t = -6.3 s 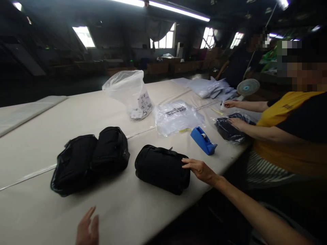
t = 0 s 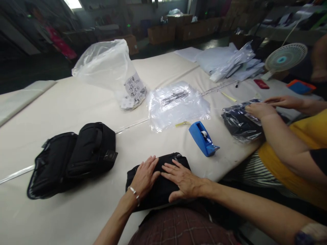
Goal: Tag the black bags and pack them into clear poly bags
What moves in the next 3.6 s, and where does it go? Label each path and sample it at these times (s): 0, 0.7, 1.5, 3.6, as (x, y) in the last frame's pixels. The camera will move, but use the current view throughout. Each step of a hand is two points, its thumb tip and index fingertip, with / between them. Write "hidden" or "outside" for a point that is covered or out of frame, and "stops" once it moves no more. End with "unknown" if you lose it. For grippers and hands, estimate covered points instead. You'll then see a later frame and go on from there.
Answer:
black zippered bag: (158, 181) (160, 178) (156, 177) (171, 155)
left hand: (157, 175)/(158, 161) (147, 192)/(151, 176) (152, 197)/(161, 182) (158, 144)/(162, 138)
right hand: (169, 203)/(161, 174) (168, 187)/(159, 168) (176, 185)/(165, 177) (175, 124)/(170, 122)

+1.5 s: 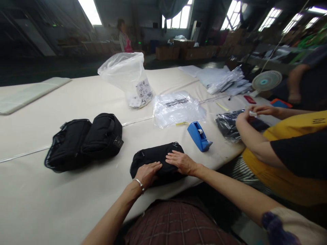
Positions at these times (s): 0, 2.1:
black zippered bag: (157, 163) (171, 145)
left hand: (153, 177)/(161, 165) (159, 138)/(163, 134)
right hand: (174, 168)/(165, 161) (176, 122)/(172, 120)

